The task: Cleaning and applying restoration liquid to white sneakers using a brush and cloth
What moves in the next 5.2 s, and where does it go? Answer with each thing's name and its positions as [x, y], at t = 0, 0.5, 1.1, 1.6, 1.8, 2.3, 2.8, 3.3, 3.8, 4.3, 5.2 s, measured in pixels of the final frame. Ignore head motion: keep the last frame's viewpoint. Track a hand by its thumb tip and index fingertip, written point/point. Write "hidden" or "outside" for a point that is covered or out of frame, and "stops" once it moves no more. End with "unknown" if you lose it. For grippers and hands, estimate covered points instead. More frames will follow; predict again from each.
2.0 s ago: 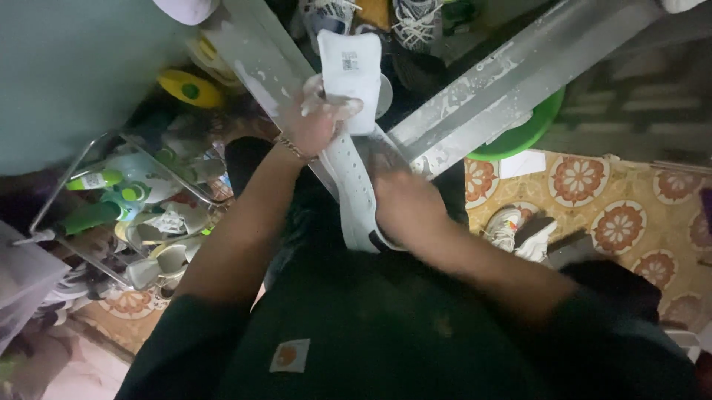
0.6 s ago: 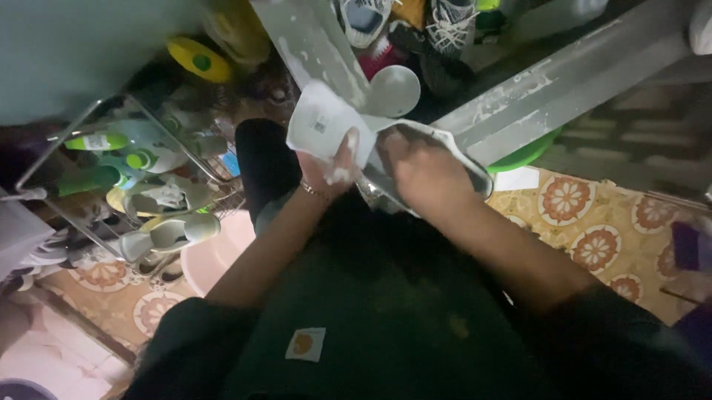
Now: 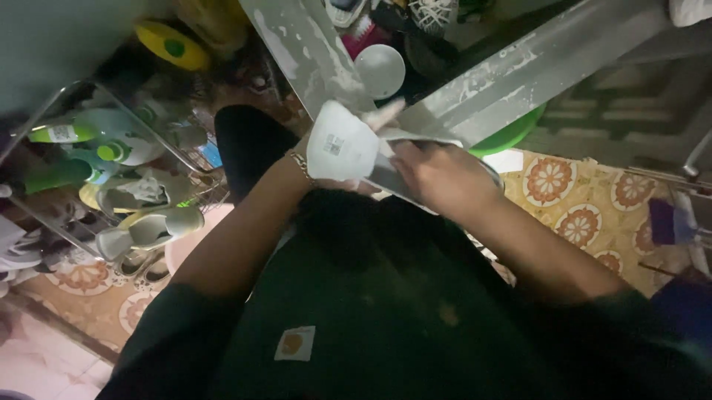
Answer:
white sneaker with navy heel tab: [384, 161] [391, 163] [390, 165] [389, 165] [390, 166] [385, 159] [391, 162] [393, 160] [390, 162] [365, 121] [339, 107]
small scrub brush: [403, 150] [432, 156] [414, 158] [413, 158] [422, 162] [396, 149] [398, 161] [414, 157] [395, 160] [513, 25] outside
left hand: [368, 123]/[345, 89] [383, 141]/[363, 94] [380, 165]/[366, 102] [378, 185]/[372, 111] [375, 192]/[373, 114] [373, 187]/[365, 103] [377, 179]/[368, 110] [382, 173]/[373, 121] [390, 162]/[384, 120] [326, 159]/[325, 84] [298, 129]/[294, 84]
right hand: [402, 168]/[410, 163] [432, 186]/[434, 169] [424, 188]/[426, 178] [433, 190]/[426, 172] [435, 191]/[425, 171] [389, 172]/[391, 162] [396, 174]/[396, 174] [426, 187]/[417, 180] [388, 174]/[396, 178] [515, 58]/[506, 40] outside

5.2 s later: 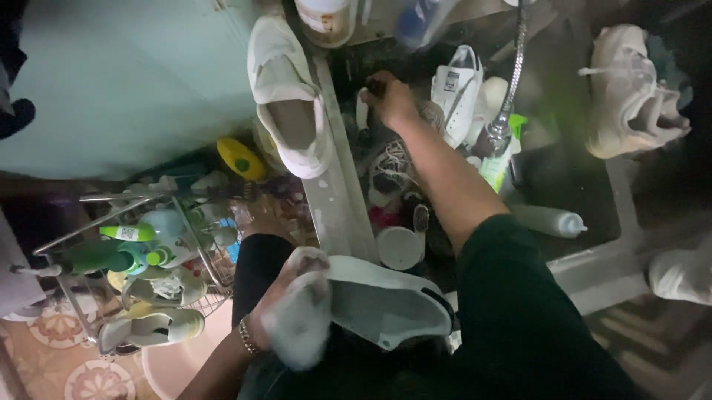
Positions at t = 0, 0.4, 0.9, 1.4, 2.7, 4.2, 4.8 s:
white sneaker with navy heel tab: [356, 302] [346, 288] [334, 293] [345, 293] [330, 266] [302, 196] [290, 184]
blue paintbrush: [425, 16] [425, 16] [425, 16] hidden hidden outside outside
left hand: [317, 313]/[325, 272] [264, 356]/[275, 303] [268, 331]/[282, 285] [270, 303]/[275, 285] [306, 274]/[302, 258] [255, 214]/[278, 184] [231, 182]/[293, 163]
right hand: [363, 93]/[368, 79] [387, 104]/[391, 88] outside [448, 202]/[443, 199] [371, 163]/[373, 180] outside outside

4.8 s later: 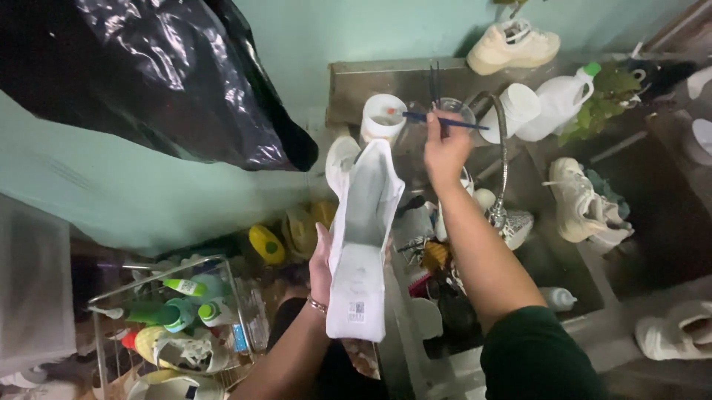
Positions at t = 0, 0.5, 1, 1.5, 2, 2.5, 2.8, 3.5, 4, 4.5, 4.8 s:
white sneaker with navy heel tab: [363, 231] [377, 233] [391, 246] [386, 247] [353, 243] [358, 220] [370, 224] [402, 250] [402, 261] [349, 250] [344, 259]
blue paintbrush: [439, 120] [504, 173] [467, 272] [456, 240] [445, 116] [451, 112] [489, 194] [503, 244] [495, 255] [457, 112] [442, 140]
left hand: [324, 225]/[364, 219] [344, 223]/[380, 219] [358, 240]/[376, 233] [351, 238]/[372, 231] [310, 235]/[342, 220] [314, 224]/[339, 214] [333, 224]/[341, 220] [362, 277]/[339, 247] [345, 262]/[361, 252] [310, 240]/[329, 232] [300, 261]/[302, 245]
right hand: [431, 115]/[431, 115] [510, 164]/[513, 161] [436, 254]/[432, 261] [441, 235]/[439, 243] [441, 113]/[441, 110] [443, 109]/[444, 105] [494, 190]/[497, 186] [497, 243]/[504, 236] [469, 253]/[471, 255] [450, 109]/[450, 106] [437, 132]/[435, 127]

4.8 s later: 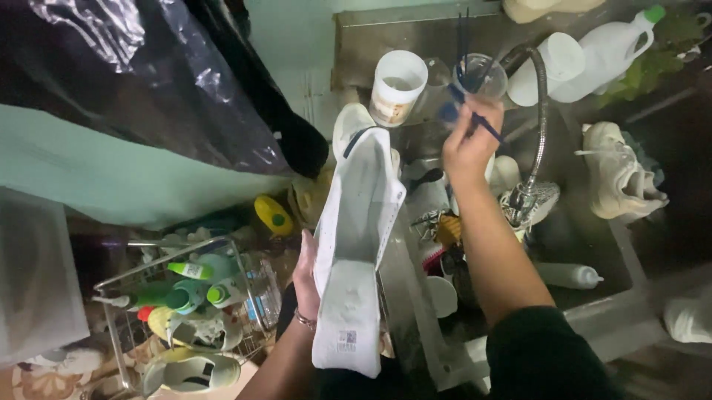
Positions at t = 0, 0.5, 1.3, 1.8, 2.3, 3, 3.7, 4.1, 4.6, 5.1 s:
white sneaker with navy heel tab: [356, 242] [362, 240] [369, 224] [401, 257] [412, 287] [413, 274] [438, 252] [378, 198] [371, 203] [371, 203]
blue paintbrush: [473, 113] [483, 77] [483, 77] hidden hidden hidden hidden hidden hidden hidden
blue paintbrush: [461, 47] [461, 47] [541, 138] [515, 255] [547, 302] hidden hidden hidden hidden [414, 226]
cream sneaker: [352, 124] [352, 124] [352, 124] [352, 124] [352, 124] [352, 124] [361, 172] [338, 234] [412, 272] [441, 292]
left hand: [310, 246]/[310, 228] [327, 251]/[316, 230] [318, 231]/[351, 227] [338, 252]/[384, 249] [358, 269]/[382, 288] [378, 284]/[380, 270] [375, 232]/[357, 216] [352, 319]/[330, 303] [361, 373]/[372, 341] [389, 371]/[402, 361]
right hand: [469, 105]/[466, 98] [436, 71]/[436, 71] [561, 143]/[566, 139] [511, 262]/[514, 259] [533, 310]/[532, 312] [479, 259]/[471, 253] [450, 269]/[449, 240] [391, 198]/[389, 175] [457, 231]/[460, 215] [514, 250]/[515, 249]

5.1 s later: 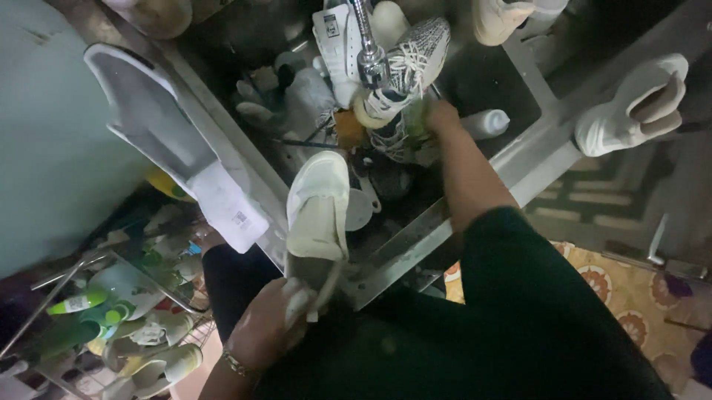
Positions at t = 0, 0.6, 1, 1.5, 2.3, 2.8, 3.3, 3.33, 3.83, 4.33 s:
cream sneaker: [316, 228] [319, 228] [318, 233] [312, 235] [315, 282] [309, 290] [311, 283] [312, 282] [318, 263] [306, 248]
light blue and teal insole: hidden hidden hidden hidden [418, 187] [426, 243] [409, 264] [409, 265] [476, 197] hidden
left hand: [305, 317]/[314, 302] [303, 315]/[301, 289] [310, 315]/[307, 295] [310, 319]/[310, 310] [325, 349]/[315, 344] [317, 353]/[318, 341] [320, 352]/[319, 342] [320, 351]/[318, 340] [315, 347]/[321, 313] [314, 335]/[314, 305]
right hand: [427, 118]/[430, 115] [428, 95]/[442, 88] [428, 99]/[432, 92] [456, 109]/[451, 108] [441, 180]/[450, 179] [434, 265]/[439, 242] [404, 288]/[420, 282] [402, 288]/[417, 279] [459, 198]/[473, 172] [412, 138]/[404, 123]

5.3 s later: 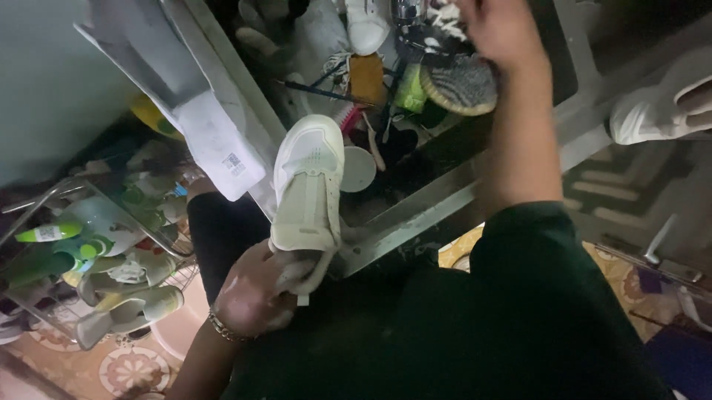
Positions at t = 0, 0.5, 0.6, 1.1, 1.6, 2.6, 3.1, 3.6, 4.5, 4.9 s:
light blue and teal insole: hidden hidden hidden hidden hidden hidden hidden hidden [427, 238] [376, 340]
left hand: [300, 277]/[304, 258] [304, 274]/[305, 258] [296, 265]/[300, 256] [306, 279]/[310, 252] [310, 286]/[315, 252] [298, 280]/[308, 258] [304, 279]/[317, 248] [311, 274]/[316, 257] [322, 262]/[321, 242] [326, 276]/[317, 258]

